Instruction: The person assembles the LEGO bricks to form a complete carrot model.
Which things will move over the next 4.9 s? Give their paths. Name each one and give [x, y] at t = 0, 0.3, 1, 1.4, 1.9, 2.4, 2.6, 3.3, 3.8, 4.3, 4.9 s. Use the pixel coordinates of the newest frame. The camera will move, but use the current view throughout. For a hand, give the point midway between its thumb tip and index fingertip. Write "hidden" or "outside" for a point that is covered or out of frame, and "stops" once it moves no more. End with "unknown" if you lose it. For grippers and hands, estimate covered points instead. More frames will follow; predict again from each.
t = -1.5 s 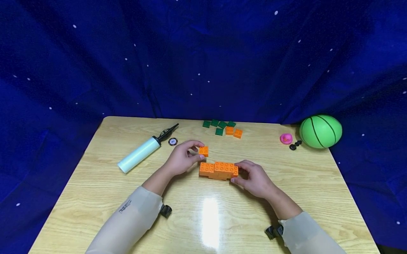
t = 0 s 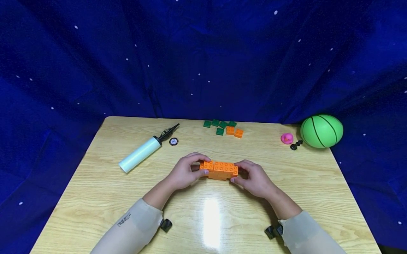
right hand: [233, 171] [233, 171] [233, 171] [233, 171] [233, 171] [235, 171] [236, 168] [236, 151] [238, 139] [241, 132] [240, 134]

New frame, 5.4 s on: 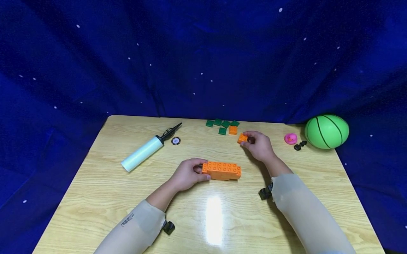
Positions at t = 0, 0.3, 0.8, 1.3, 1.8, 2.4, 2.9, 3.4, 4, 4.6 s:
small orange LEGO brick: [243, 139] [242, 141] [240, 144] [235, 150] [226, 155] [221, 161] [218, 164] stops
right hand: [243, 138] [242, 141] [240, 143] [235, 148] [227, 154] [221, 161] [220, 163] stops

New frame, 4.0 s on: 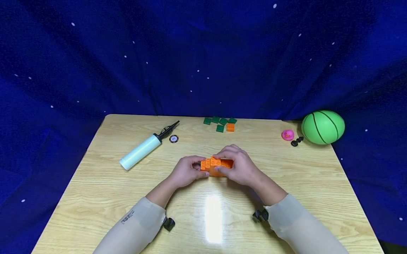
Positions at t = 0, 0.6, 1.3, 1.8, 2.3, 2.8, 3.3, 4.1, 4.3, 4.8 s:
right hand: [216, 161] [217, 161] [220, 156] [223, 150] [224, 143] [225, 136] [229, 132] [232, 127] stops

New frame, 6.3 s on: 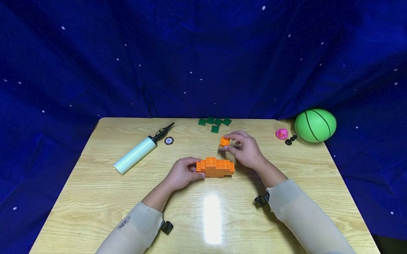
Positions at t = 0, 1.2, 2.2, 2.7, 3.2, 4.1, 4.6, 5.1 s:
small orange LEGO brick: [225, 142] [223, 157] [221, 161] stops
right hand: [226, 141] [224, 157] [222, 162] [222, 162] [222, 162] [224, 152] [222, 142] [219, 134]

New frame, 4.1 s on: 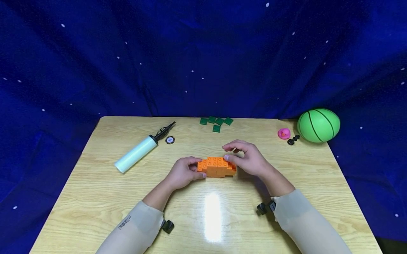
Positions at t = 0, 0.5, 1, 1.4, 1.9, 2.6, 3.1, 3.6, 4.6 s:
small green LEGO plate: [217, 128] [217, 128] [217, 128] [217, 128] [217, 128] [218, 132] [220, 136] [224, 138] [229, 144]
right hand: [226, 152] [224, 142] [221, 134] [220, 131] [219, 130] [220, 134] [222, 137] [224, 139] [230, 144]

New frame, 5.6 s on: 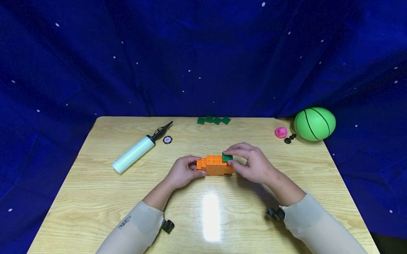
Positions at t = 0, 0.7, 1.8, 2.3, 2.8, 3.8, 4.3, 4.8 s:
right hand: [228, 157] [227, 159] [225, 160] [227, 154] [227, 148] [228, 135] [227, 129] [227, 124]

